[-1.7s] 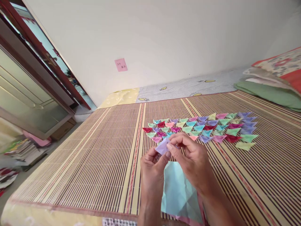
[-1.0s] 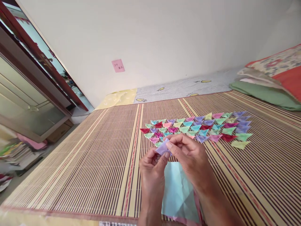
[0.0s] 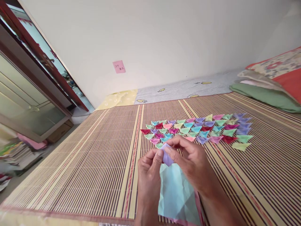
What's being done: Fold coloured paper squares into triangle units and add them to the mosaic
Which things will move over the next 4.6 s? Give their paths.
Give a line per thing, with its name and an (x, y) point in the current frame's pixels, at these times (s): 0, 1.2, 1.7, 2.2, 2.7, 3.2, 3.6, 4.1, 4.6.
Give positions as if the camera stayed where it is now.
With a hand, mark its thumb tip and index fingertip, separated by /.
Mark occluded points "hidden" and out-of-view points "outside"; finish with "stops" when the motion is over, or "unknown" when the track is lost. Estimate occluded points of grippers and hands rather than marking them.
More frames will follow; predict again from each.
lavender folded paper: (166, 155) (161, 155) (161, 158) (156, 157) (155, 155) (158, 156) (163, 150) (163, 151) (158, 153)
left hand: (163, 149)/(170, 158) (156, 149)/(158, 151) (156, 149)/(156, 154) (151, 148)/(149, 151) (150, 148)/(149, 154) (152, 148)/(151, 153) (157, 148)/(150, 141) (158, 150)/(158, 145) (153, 150)/(152, 145)
right hand: (166, 147)/(165, 148) (164, 146)/(168, 160) (160, 156)/(164, 164) (156, 163)/(162, 169) (157, 159)/(165, 174) (160, 151)/(169, 163) (160, 150)/(159, 152) (158, 151)/(158, 155) (164, 156)/(156, 154)

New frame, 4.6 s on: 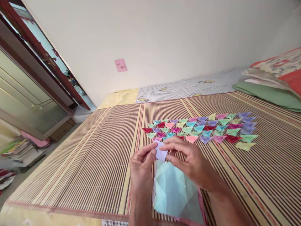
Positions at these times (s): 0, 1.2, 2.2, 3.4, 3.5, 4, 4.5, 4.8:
lavender folded paper: (161, 152) (167, 158) (170, 159) (173, 155) (172, 155) (162, 153) (164, 152) (166, 156)
left hand: (156, 148)/(155, 144) (164, 149)/(168, 150) (168, 151)/(164, 157) (168, 150)/(173, 154) (167, 150)/(172, 155) (166, 151)/(165, 155) (162, 149)/(162, 151) (165, 149)/(164, 155)
right hand: (167, 155)/(159, 153) (167, 147)/(169, 152) (168, 149)/(173, 156) (173, 144)/(174, 152) (173, 145)/(173, 152) (165, 151)/(165, 154) (169, 146)/(170, 156) (167, 148)/(172, 158)

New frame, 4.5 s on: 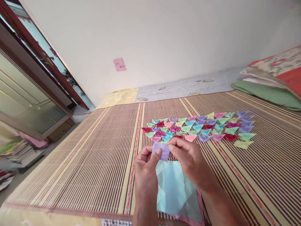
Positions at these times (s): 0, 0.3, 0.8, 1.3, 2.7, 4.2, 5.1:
lavender folded paper: (162, 151) (165, 155) (171, 159) (170, 152) (159, 143) (160, 148) (164, 150)
left hand: (161, 148)/(161, 150) (164, 148)/(163, 154) (168, 154)/(166, 161) (168, 151)/(166, 159) (155, 148)/(155, 145) (157, 148)/(156, 150) (163, 150)/(164, 152)
right hand: (168, 145)/(169, 155) (166, 147)/(170, 157) (170, 144)/(175, 158) (169, 141)/(171, 150) (169, 143)/(167, 148) stops

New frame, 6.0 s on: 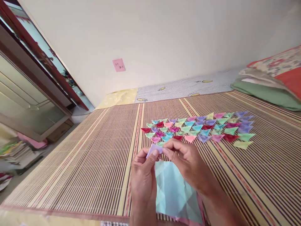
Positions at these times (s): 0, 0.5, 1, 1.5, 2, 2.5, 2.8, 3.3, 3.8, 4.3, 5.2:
lavender folded paper: (154, 150) (161, 151) (169, 161) (161, 151) (156, 148) (158, 149) (158, 150) (164, 150) (157, 150) (159, 150) (168, 152)
left hand: (158, 150)/(157, 153) (160, 149)/(159, 154) (165, 154)/(164, 164) (156, 148)/(156, 157) (152, 147)/(151, 154) (154, 146)/(155, 156) (153, 145)/(154, 155) (158, 147)/(164, 154) (161, 149)/(161, 145) (168, 152)/(159, 141) (169, 151)/(173, 163)
right hand: (162, 148)/(163, 158) (163, 151)/(169, 161) (170, 145)/(179, 160) (162, 149)/(174, 162) (160, 153)/(165, 168) (163, 148)/(165, 158) (163, 149)/(161, 154) (165, 147)/(158, 148) (167, 147)/(156, 146) (165, 145)/(160, 148) (168, 142)/(170, 151)

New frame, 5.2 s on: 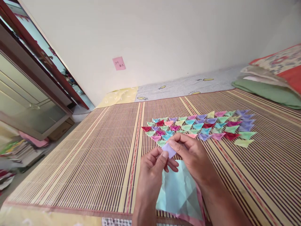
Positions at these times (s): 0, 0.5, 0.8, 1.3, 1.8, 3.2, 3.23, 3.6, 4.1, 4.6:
lavender folded paper: (168, 150) (162, 150) (164, 158) (158, 151) (157, 148) (166, 142) stops
left hand: (169, 149)/(173, 161) (161, 145)/(161, 156) (163, 148)/(163, 156) (157, 144)/(154, 154) (156, 143)/(156, 150) (163, 142)/(164, 140) (163, 143)/(164, 140) (163, 146)/(165, 142) (163, 144)/(165, 146) (165, 144)/(164, 144)
right hand: (169, 140)/(170, 149) (163, 146)/(170, 156) (163, 149)/(174, 159) (160, 151)/(169, 162) (159, 149)/(169, 159) (170, 141)/(173, 142) (170, 142)/(172, 143) (168, 147)/(168, 143) (170, 144)/(169, 148) (168, 142)/(169, 148)

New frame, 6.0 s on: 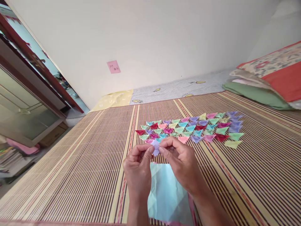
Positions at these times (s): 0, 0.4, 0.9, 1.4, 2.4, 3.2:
lavender folded paper: (156, 148) (157, 148) (158, 148) (158, 150) (160, 155) (160, 146)
left hand: (153, 147)/(152, 149) (155, 147)/(154, 148) (156, 146)/(153, 149) (161, 148)/(158, 146) (159, 148)/(159, 156) (160, 149)/(159, 151)
right hand: (160, 147)/(160, 150) (161, 147)/(162, 151) (163, 147)/(164, 150) (163, 149)/(164, 147) (164, 153)/(168, 161) (164, 148)/(168, 157)

